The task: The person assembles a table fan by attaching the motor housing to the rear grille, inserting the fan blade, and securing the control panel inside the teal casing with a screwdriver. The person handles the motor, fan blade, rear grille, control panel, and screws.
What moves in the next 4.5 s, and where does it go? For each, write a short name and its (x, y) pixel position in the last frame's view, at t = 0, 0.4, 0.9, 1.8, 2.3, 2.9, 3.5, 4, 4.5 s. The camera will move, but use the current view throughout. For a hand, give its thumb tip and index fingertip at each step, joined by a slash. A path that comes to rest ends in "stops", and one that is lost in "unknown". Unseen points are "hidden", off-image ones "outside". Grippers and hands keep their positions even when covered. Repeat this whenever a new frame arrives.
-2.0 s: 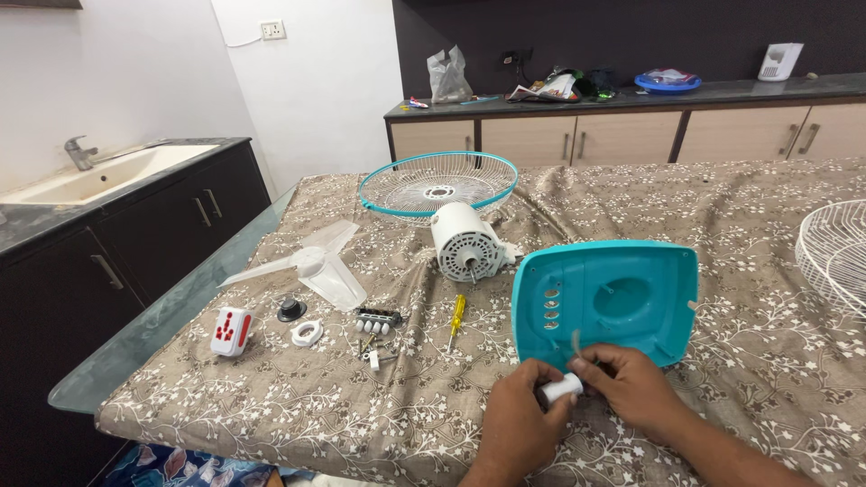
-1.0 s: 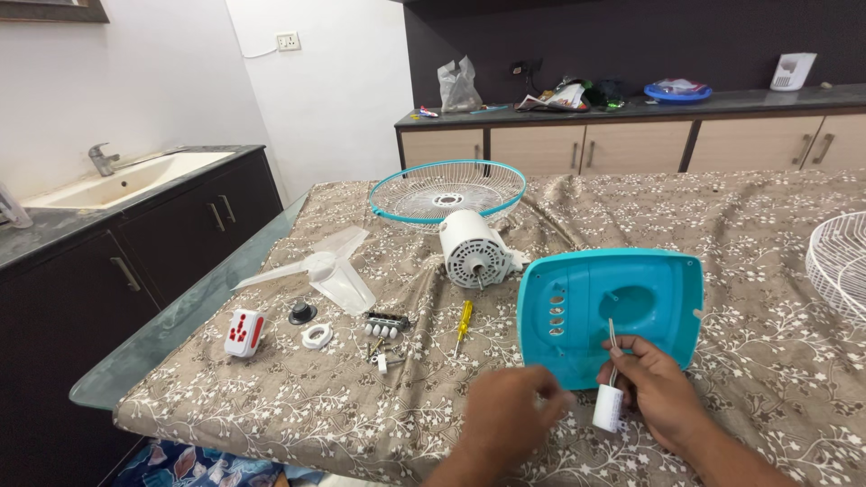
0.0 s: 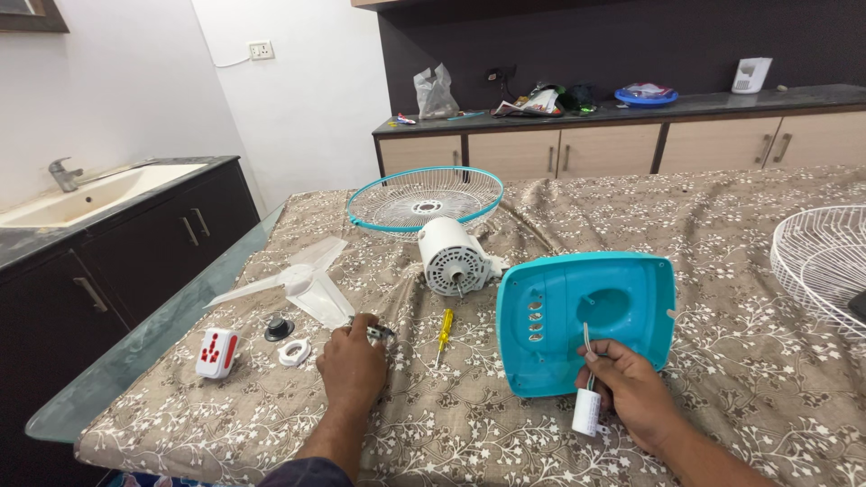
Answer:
white capacitor with wires: (586, 411) (585, 411) (584, 408) (615, 414) (622, 426) (622, 426) (620, 428) (620, 423) (617, 430)
black control panel with white buttons: (377, 331) (444, 319) (526, 360) (561, 374) (568, 375) (573, 368) (583, 364) (568, 364) (558, 376)
left hand: (384, 343)/(373, 322) (460, 330)/(428, 304) (544, 384)/(488, 338) (575, 407)/(539, 347) (575, 410)/(557, 343) (572, 401)/(546, 338) (578, 399)/(566, 363) (560, 388)/(548, 368) (560, 396)/(550, 368)
right hand: (593, 356)/(579, 355) (590, 355)/(576, 354) (588, 357)/(578, 358) (605, 355)/(597, 361) (584, 374)/(568, 365) (583, 380)/(572, 372) (581, 384)/(578, 370) (585, 369)/(574, 352) (576, 386)/(565, 356)

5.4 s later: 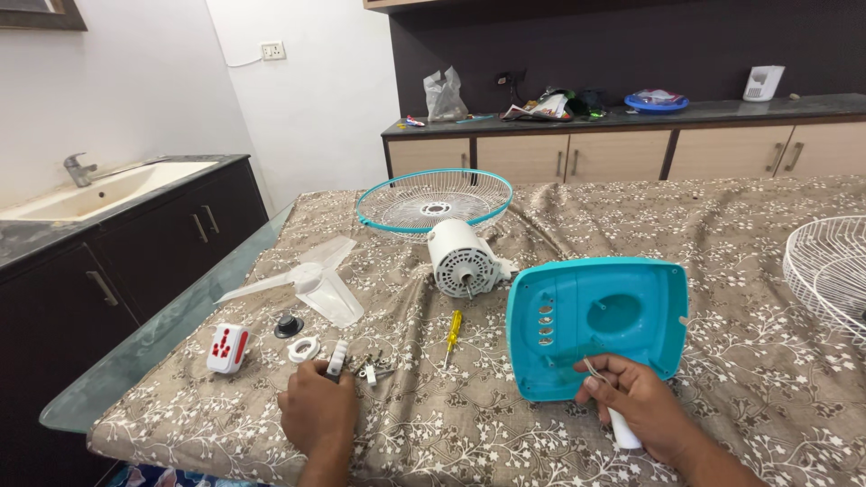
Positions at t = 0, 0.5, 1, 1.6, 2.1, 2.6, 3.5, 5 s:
black control panel with white buttons: (336, 361) (331, 360) (330, 367) (334, 367) (337, 367) (465, 370) (565, 367) (546, 329)
left hand: (348, 375)/(321, 371) (345, 364)/(294, 348) (413, 367)/(390, 342) (392, 364)/(374, 341) (341, 379)/(338, 356) (476, 381)/(474, 344) (582, 408)/(556, 339) (548, 362)/(527, 344)
right hand: (589, 379)/(577, 371) (586, 380)/(574, 371) (587, 380)/(575, 372) (588, 385)/(576, 374) (586, 387)/(576, 374) (585, 384)/(576, 377) (587, 396)/(572, 374) (545, 351)/(557, 354)

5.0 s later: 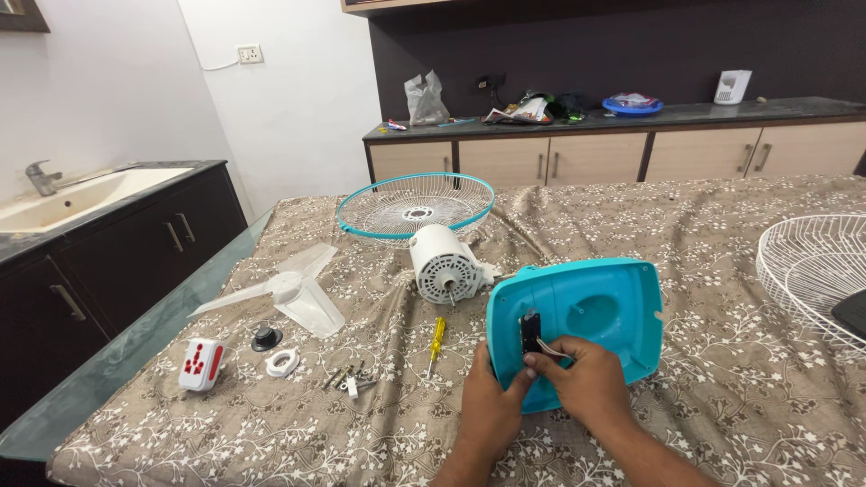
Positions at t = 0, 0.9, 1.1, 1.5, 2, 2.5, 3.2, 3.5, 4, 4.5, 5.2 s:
white capacitor with wires: hidden (572, 383) hidden hidden hidden hidden hidden hidden hidden hidden (447, 397)
left hand: (533, 371)/(512, 352) (535, 373)/(511, 352) (534, 369)/(511, 351) (536, 371)/(510, 353) (518, 364)/(460, 335) (335, 367)/(317, 355) (349, 397)/(345, 384) (345, 399)/(345, 391) (340, 391)/(334, 380) (340, 385)/(331, 369) (347, 368)/(337, 360)
right hand: (530, 359)/(542, 361) (537, 315)/(534, 321) (542, 333)/(543, 312) (548, 369)/(557, 353) (540, 383)/(555, 373) (527, 421)/(520, 392) (417, 389)/(400, 339) (385, 380)/(379, 372) (367, 377)/(368, 375) (374, 347)/(379, 343) (420, 455)/(423, 449)

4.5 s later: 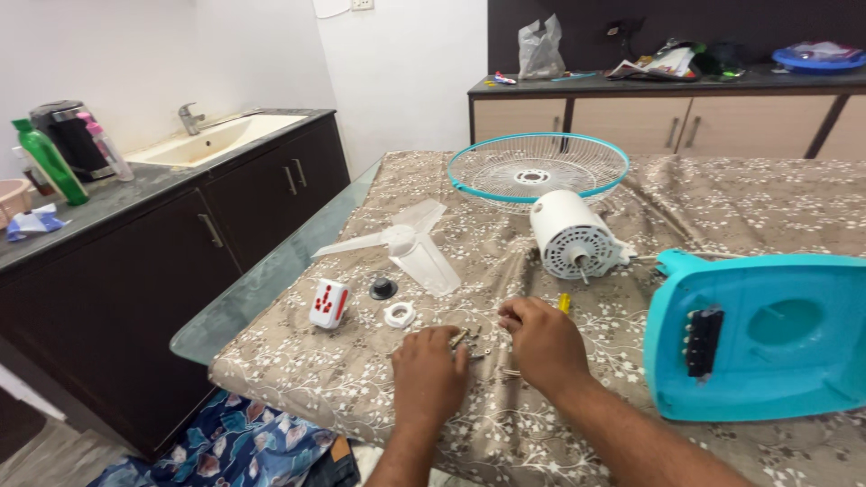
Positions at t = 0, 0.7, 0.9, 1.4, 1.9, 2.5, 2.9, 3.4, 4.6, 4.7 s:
yellow screwdriver: (564, 306) (564, 306) (564, 306) (564, 309) (616, 337) (640, 349) (649, 349) stops
teal fan base casing: (767, 337) (767, 337) (767, 337) (767, 337) (767, 337) (756, 345) (758, 347) (758, 345) (749, 338) (751, 339)
small metal screw: hidden hidden hidden (721, 383) (699, 397) (692, 385) (691, 387) (705, 320) (696, 314) (698, 314)
left hand: (464, 347)/(454, 329) (473, 332)/(461, 321) (539, 339)/(523, 324) (545, 318)/(535, 324) (628, 359)/(623, 371) (670, 373)/(628, 374) (684, 379)/(628, 362) (684, 375)/(632, 364) (676, 375)/(631, 365) (676, 375)/(630, 363)
right hand: (503, 316)/(507, 312) (552, 438)/(556, 433) (587, 425)/(590, 418) (727, 391)/(722, 377) (697, 400)/(701, 398) (693, 392)/(698, 392) (691, 394)/(696, 392) (708, 329)/(711, 327) (705, 317)/(710, 310) (708, 317)/(711, 310)

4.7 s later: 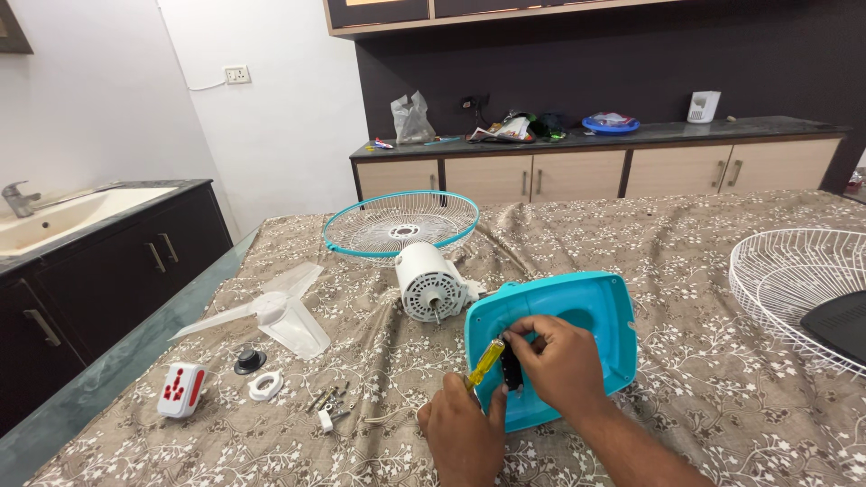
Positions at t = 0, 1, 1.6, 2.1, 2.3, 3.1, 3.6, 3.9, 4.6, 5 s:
yellow screwdriver: (480, 369) (483, 369) (483, 371) (487, 372) (488, 370) (488, 371) (491, 371) (489, 372) (555, 462) (557, 438)
small metal screw: (503, 334) (507, 331) (517, 364) (524, 389) (523, 392) (520, 389) stops
left hand: (503, 390)/(467, 388) (504, 390)/(467, 385) (508, 393)/(468, 390) (511, 392)/(470, 390) (511, 391)/(470, 390) (509, 390)/(469, 389) (509, 393)/(470, 389) (506, 391)/(468, 388) (516, 418)/(516, 412) (517, 404)/(446, 351)
right hand: (509, 336)/(513, 329) (517, 334)/(513, 323) (540, 379)/(539, 377) (528, 400)/(525, 399) (525, 403)/(527, 402) (524, 398)/(526, 405) (519, 393)/(519, 396) (521, 397)/(523, 394) (557, 441)/(546, 466) (559, 430)/(545, 429)

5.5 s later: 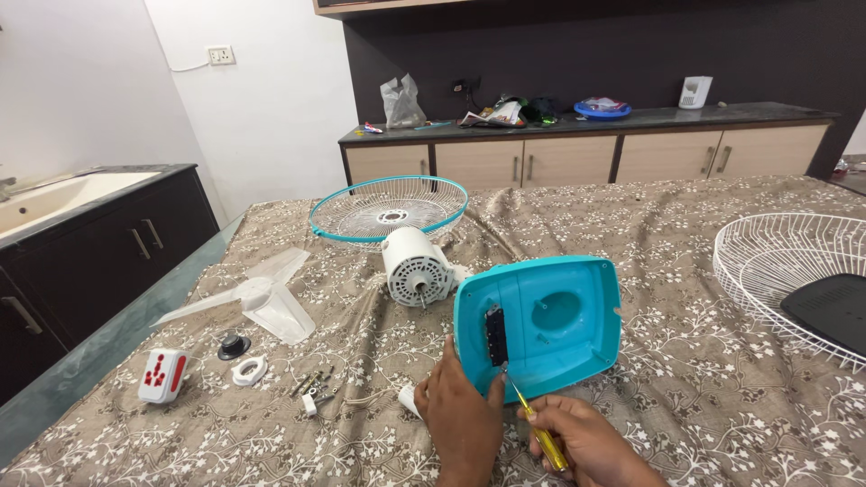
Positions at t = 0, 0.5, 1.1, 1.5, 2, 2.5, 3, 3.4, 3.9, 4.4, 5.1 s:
yellow screwdriver: (537, 426) (541, 425) (542, 423) (542, 421) (543, 421) (548, 411) (549, 413) (544, 402) stops
right hand: (537, 414)/(525, 418) (540, 407)/(523, 412) (537, 405)/(523, 413) (539, 405)/(523, 410) (538, 406)/(528, 412) (549, 395)/(532, 408) (543, 406)/(544, 407) (538, 410)/(544, 407) (538, 404)/(546, 414) (541, 404)/(547, 390) (545, 407)/(555, 394)

